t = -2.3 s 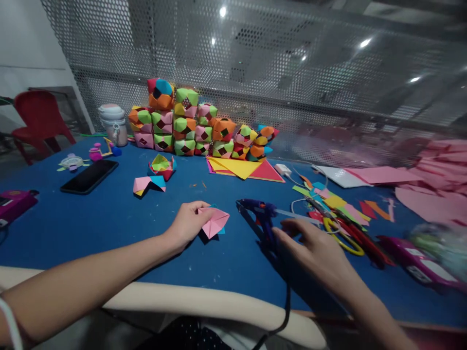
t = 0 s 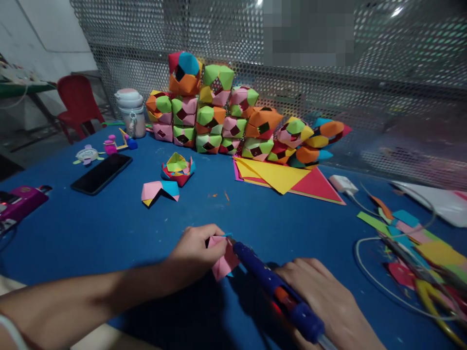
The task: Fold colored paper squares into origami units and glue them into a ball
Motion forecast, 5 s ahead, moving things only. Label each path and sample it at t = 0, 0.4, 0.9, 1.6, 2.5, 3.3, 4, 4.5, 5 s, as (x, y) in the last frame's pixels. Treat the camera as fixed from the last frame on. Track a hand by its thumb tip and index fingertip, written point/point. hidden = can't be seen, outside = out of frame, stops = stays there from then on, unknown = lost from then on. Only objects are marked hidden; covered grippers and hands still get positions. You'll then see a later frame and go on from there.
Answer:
blue hot glue gun: (279, 292) (273, 291) (287, 293) (277, 287) (279, 235) (284, 235) (289, 235) stops
pink and blue origami unit: (223, 257) (222, 257) (224, 254) (223, 255) (225, 254) (227, 259) (237, 283) (247, 286) (244, 292)
left hand: (223, 241)/(226, 248) (224, 242)/(224, 250) (223, 238)/(223, 246) (226, 238)/(226, 246) (228, 239)/(225, 244) (230, 243)/(228, 249) (245, 260)/(242, 269) (244, 259)/(245, 266) (245, 266)/(249, 273)
right hand: (279, 295)/(271, 291) (275, 296)/(269, 293) (282, 294)/(279, 295) (277, 292)/(273, 293) (273, 248)/(273, 251) unknown

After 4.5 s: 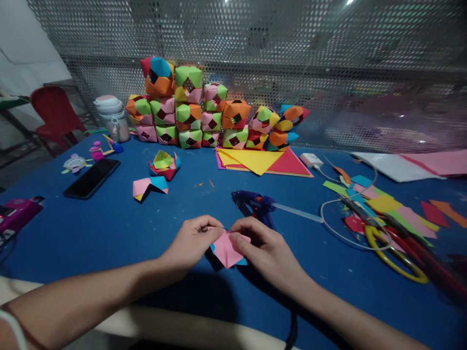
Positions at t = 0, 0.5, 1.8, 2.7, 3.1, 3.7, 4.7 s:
blue hot glue gun: (256, 204) (256, 204) (256, 204) (256, 204) (255, 202) (247, 233) (250, 238)
pink and blue origami unit: (228, 250) (226, 255) (228, 242) (215, 230) (214, 228) (209, 229) (209, 228)
left hand: (224, 230)/(226, 235) (226, 235)/(230, 240) (226, 237)/(221, 226) (214, 217)/(215, 220) (211, 217)/(213, 219) stops
right hand: (235, 234)/(232, 237) (235, 238)/(237, 241) (236, 232)/(237, 239) (266, 244)/(282, 260) (252, 214)/(259, 224) (245, 242)/(250, 248) (247, 245)/(253, 253)

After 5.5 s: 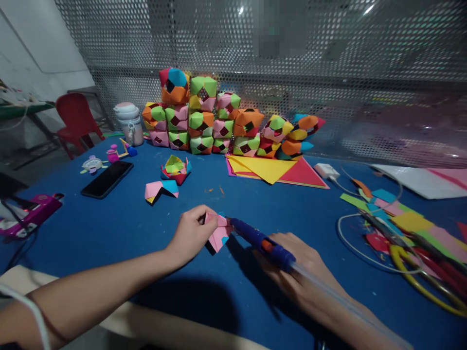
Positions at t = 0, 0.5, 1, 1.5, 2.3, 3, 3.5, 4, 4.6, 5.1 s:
blue hot glue gun: (264, 245) (267, 213) stops
pink and blue origami unit: (218, 232) (220, 232) (233, 254) (240, 261) (236, 265) (241, 271) (238, 266) (244, 277) (236, 259) (236, 260)
left hand: (217, 219)/(219, 225) (219, 219)/(219, 222) (233, 238)/(232, 240) (236, 240)/(238, 244) (239, 247)/(236, 246) (236, 253)/(242, 253) (230, 245)/(233, 247) (240, 261)/(240, 253) (218, 213)/(224, 215) (147, 159)/(154, 169)
right hand: (262, 253)/(265, 260) (264, 224)/(275, 238) (247, 245)/(247, 248) (249, 247)/(246, 249) (250, 258)/(237, 255) (250, 251)/(248, 262) (249, 243)/(241, 253) (249, 255)/(248, 265) (247, 244)/(244, 253) (244, 250)/(234, 232)

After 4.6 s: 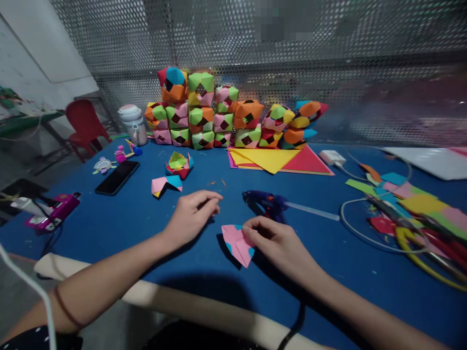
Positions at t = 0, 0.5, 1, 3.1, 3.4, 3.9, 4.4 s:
blue hot glue gun: (269, 202) (269, 202) (269, 202) hidden (329, 189) (328, 190) (328, 192)
pink and blue origami unit: (238, 244) (238, 249) (218, 237) (179, 178) stops
left hand: (218, 202)/(224, 203) (151, 156)/(158, 165) (168, 188)/(170, 176) (244, 159)/(239, 168) (253, 162)/(256, 156) (249, 158)/(251, 160) (223, 212)/(226, 201)
right hand: (247, 229)/(244, 237) (244, 235)/(235, 220) (229, 227)/(219, 217) unknown

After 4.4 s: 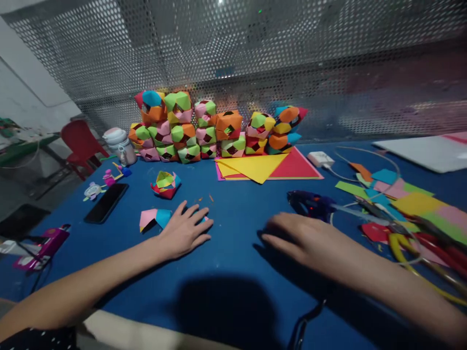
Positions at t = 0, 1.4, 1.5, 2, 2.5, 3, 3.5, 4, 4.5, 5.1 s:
large yellow paper sheet: (255, 167) (230, 221) (231, 230) (211, 239) (206, 220) (205, 222) (220, 232) (220, 230) (221, 240) (224, 234)
left hand: (209, 236)/(213, 222) (187, 223)/(195, 211) (191, 230)/(198, 213) (186, 222)/(180, 232) (176, 216)/(176, 215) (179, 225)/(177, 217) (186, 229)/(185, 218) (184, 221)/(181, 217) (182, 221)/(183, 222) (179, 234)/(193, 227)
right hand: (267, 237)/(267, 232) (244, 224)/(240, 226) (241, 222)/(238, 225) (223, 180)/(226, 184) (237, 212)/(238, 202) (237, 217)/(241, 202) (238, 211)/(238, 207) (243, 224)/(243, 218) (248, 239)/(246, 237) (252, 228)/(247, 222)

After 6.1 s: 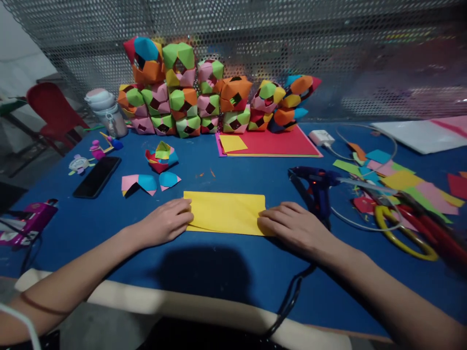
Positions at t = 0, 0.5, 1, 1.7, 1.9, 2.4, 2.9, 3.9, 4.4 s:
large yellow paper sheet: (225, 213) (224, 211) (225, 212) (227, 211) (226, 211) (228, 212) (227, 213) (215, 205) (223, 196)
left hand: (188, 223)/(194, 225) (189, 222)/(191, 227) (187, 226)/(189, 229) (185, 227)/(186, 228) (184, 226)/(185, 229) (183, 225)/(189, 229) (214, 220)/(200, 219) (225, 215)/(247, 215) (254, 194)/(273, 186)
right hand: (272, 225)/(256, 223) (267, 226)/(254, 223) (272, 230)/(264, 229) (280, 233)/(266, 233) (284, 232)/(268, 234) (282, 232)/(268, 235) (270, 232)/(267, 237) (229, 205)/(217, 198) (224, 197)/(212, 189)

